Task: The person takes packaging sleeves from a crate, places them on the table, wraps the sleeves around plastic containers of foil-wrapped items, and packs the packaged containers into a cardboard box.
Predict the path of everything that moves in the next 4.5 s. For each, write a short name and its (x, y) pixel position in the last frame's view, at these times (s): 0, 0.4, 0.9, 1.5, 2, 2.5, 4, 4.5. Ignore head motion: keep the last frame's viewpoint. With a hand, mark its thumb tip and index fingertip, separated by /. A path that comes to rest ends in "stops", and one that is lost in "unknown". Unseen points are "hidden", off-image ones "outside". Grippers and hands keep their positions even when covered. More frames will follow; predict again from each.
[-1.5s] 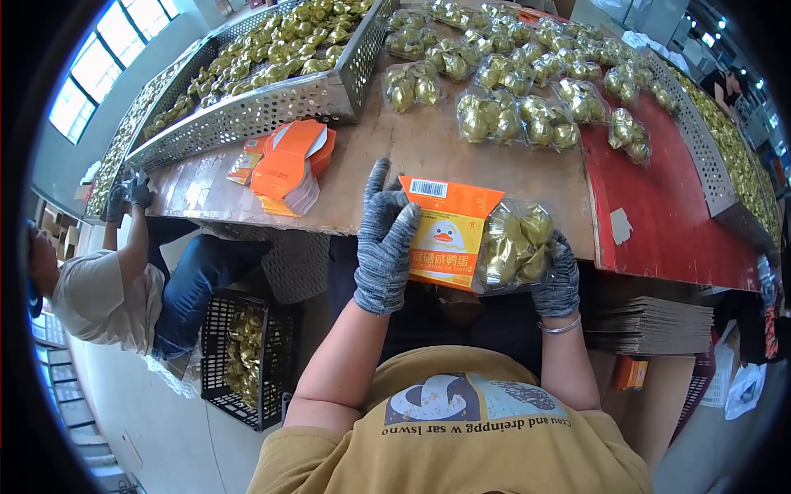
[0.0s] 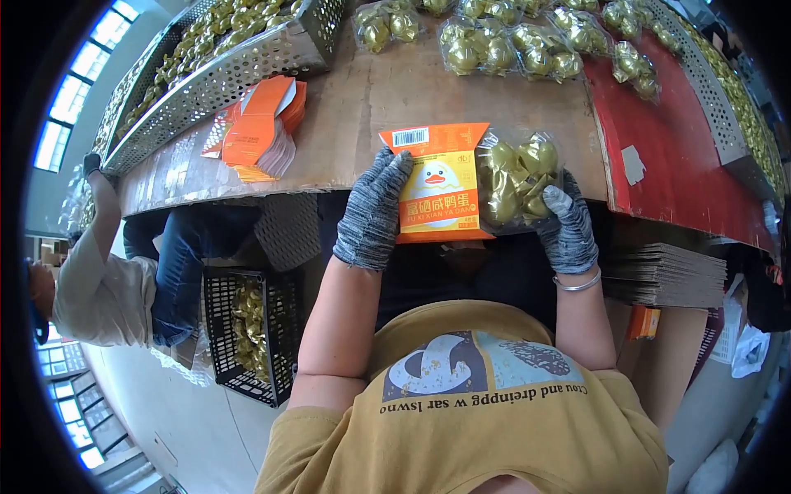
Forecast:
orange duck-print packaging sleeve: (436, 183) (431, 180) (445, 179) (447, 175) (417, 138) (426, 157) (459, 84) (467, 75)
clear container of gold foil eggs: (517, 180) (512, 183) (526, 192) (525, 185) (508, 154) (515, 166) (460, 93) (466, 84)
left hand: (406, 156)/(412, 146) (394, 149)/(404, 134) (404, 149)/(422, 128) (408, 148)/(421, 122) (373, 101)/(369, 76) (382, 120)/(403, 94) (416, 82)/(397, 42) (435, 88)/(418, 55)
right hand: (551, 190)/(538, 165) (538, 203)/(536, 168) (542, 216)/(542, 149) (529, 214)/(546, 144) (498, 211)/(557, 112) (510, 211)/(557, 120) (489, 123)/(525, 64) (487, 68)/(495, 38)

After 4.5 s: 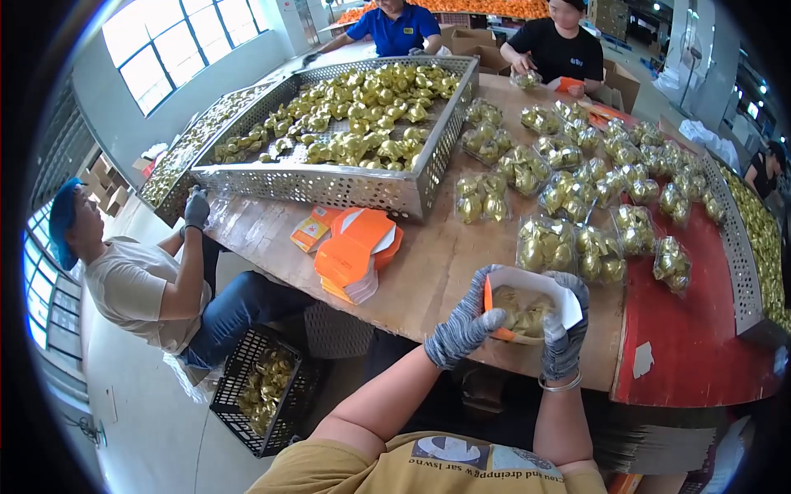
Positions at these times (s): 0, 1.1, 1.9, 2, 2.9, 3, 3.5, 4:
orange duck-print packaging sleeve: (529, 306) (512, 353) (546, 417) (593, 439) outside outside outside hidden
clear container of gold foil eggs: (525, 314) (509, 359) (541, 422) (594, 438) hidden hidden hidden hidden
left hand: (504, 316)/(501, 268) (496, 375)/(510, 320) (526, 431)/(555, 375) (545, 458)/(586, 410) (475, 390)/(487, 372) (451, 389)/(458, 371) (359, 356)/(362, 340) (336, 368)/(337, 349)
right hand: (543, 313)/(559, 277) (509, 376)/(547, 332) (528, 445)/(579, 418) (569, 470)/(613, 434) outside outside (478, 392)/(485, 379) (473, 384)/(477, 373)

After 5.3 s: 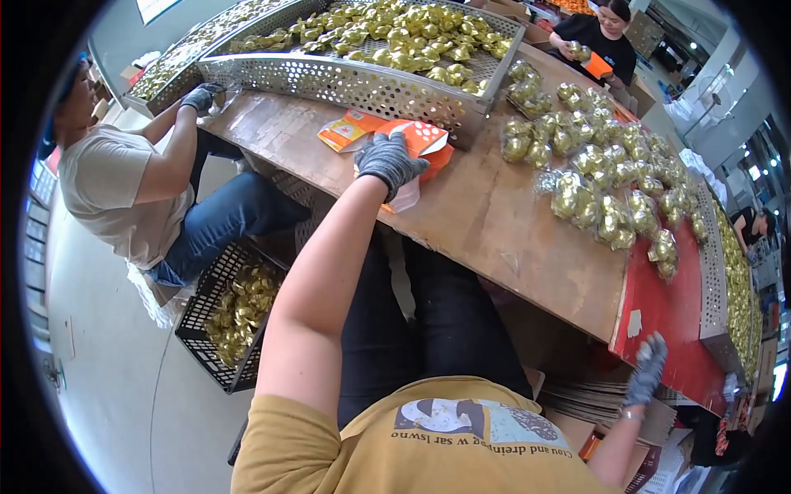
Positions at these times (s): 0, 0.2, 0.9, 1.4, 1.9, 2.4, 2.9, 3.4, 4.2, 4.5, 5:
orange duck-print packaging sleeve: (412, 142) (407, 138) (430, 135) (528, 231) (526, 235) (517, 243) (505, 262) (510, 241) (522, 266) (511, 275) (504, 279)
clear container of gold foil eggs: (573, 199) (573, 199) (573, 199) (573, 199) (573, 199) (573, 199) (573, 199) (573, 199) (556, 225) (552, 225) (543, 236)
left hand: (424, 165)/(399, 138) (419, 149)/(396, 134) (421, 141)/(418, 138) (523, 218)/(519, 214) (507, 214)/(504, 210) (510, 236)/(509, 230) (525, 229)/(516, 214) (524, 201)/(519, 203) (537, 244)/(536, 226) (531, 254)/(527, 236) (520, 269)/(527, 244)
right hand: (647, 350)/(656, 338) (578, 298)/(588, 281) (546, 268)/(551, 243) (571, 241)/(566, 226) (532, 230)/(534, 210) (546, 218)/(553, 197) (550, 264)/(545, 235) (561, 249)/(568, 224) (583, 225)/(583, 225) (581, 229)/(571, 223) (562, 256)/(566, 241)

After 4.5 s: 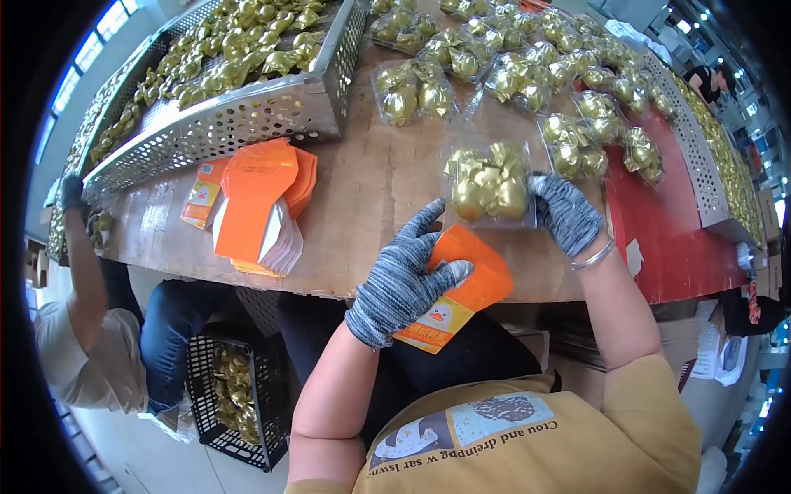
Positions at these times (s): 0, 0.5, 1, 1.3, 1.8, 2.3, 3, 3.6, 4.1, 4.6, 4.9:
orange duck-print packaging sleeve: (455, 288) (449, 305) (463, 317) (449, 311) (471, 320) (480, 321) (479, 346) (459, 312) (464, 385) (443, 374) (381, 325)
clear container of gold foil eggs: (489, 184) (479, 220) (505, 221) (496, 220) (512, 232) (514, 241) (488, 209) (473, 209) (547, 239) (546, 252) (502, 222)
left hand: (467, 272)/(454, 239) (457, 303)/(455, 260) (463, 322)/(464, 277) (457, 318)/(452, 282) (480, 311)/(466, 292) (494, 304)/(481, 287) (486, 318)/(480, 286) (464, 304)/(458, 265) (447, 374)/(444, 334) (441, 409)/(438, 349) (372, 363)/(370, 311)
right hand: (531, 181)/(514, 176) (516, 243)/(514, 214) (534, 196)/(526, 192) (537, 204)/(526, 187) (560, 228)/(554, 193) (542, 272)/(544, 245) (531, 164)/(530, 155) (516, 196)/(503, 191) (580, 227)/(576, 214) (574, 237)/(580, 228) (541, 214)/(544, 198)

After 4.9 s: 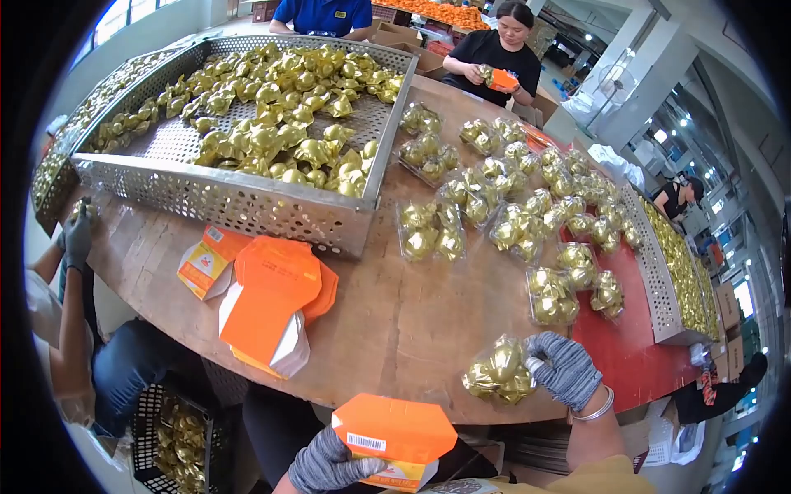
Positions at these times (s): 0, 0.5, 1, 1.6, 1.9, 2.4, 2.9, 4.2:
orange duck-print packaging sleeve: (393, 441) (413, 394) (398, 396) (392, 419) (426, 426) (428, 458) (423, 448) (422, 424)
clear container of gold foil eggs: (501, 370) (474, 343) (476, 389) (501, 383) (510, 387) (510, 387) (510, 387) (517, 349)
left hand: (384, 469)/(384, 429) (406, 418)/(401, 385) (384, 402)/(386, 379) (373, 413)/(367, 389) (412, 423)/(409, 404) (413, 447)/(398, 421) (404, 455)/(387, 425) (409, 413)/(385, 375)
right hand: (528, 363)/(531, 350) (495, 343)/(484, 318) (484, 393)/(494, 367) (530, 368)/(520, 352) (549, 371)/(557, 349) (488, 487)/(489, 402) (449, 471)/(444, 451) (554, 361)/(546, 350)

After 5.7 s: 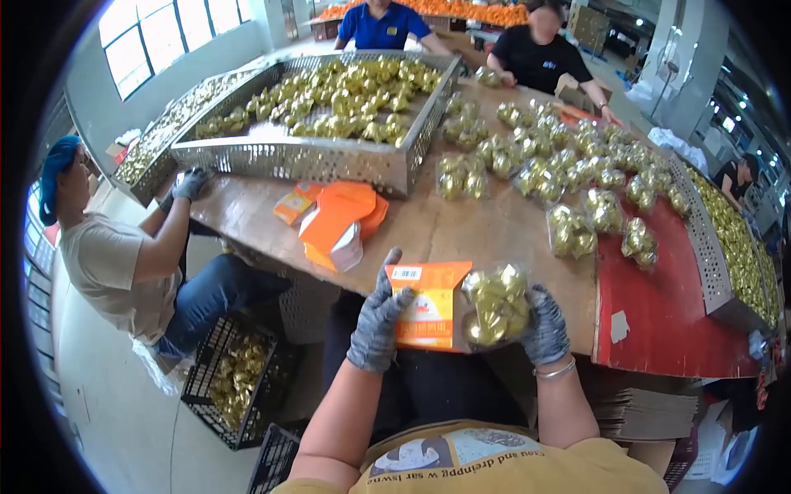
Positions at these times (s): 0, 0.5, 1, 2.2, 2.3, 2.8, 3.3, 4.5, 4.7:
left hand: (411, 291)/(400, 259) (400, 284)/(411, 290) (402, 282)/(409, 291) (391, 280)/(393, 265) (393, 282)/(394, 266) (399, 286)/(390, 262) (400, 281)/(390, 259) (401, 295)/(406, 278) (403, 298)/(401, 276)
right hand: (535, 294)/(527, 287) (502, 310)/(504, 287) (518, 307)/(512, 286) (529, 301)/(518, 292) (528, 301)/(517, 293) (529, 300)/(520, 291) (515, 296)/(505, 288) (509, 303)/(492, 286) (509, 306)/(492, 289)

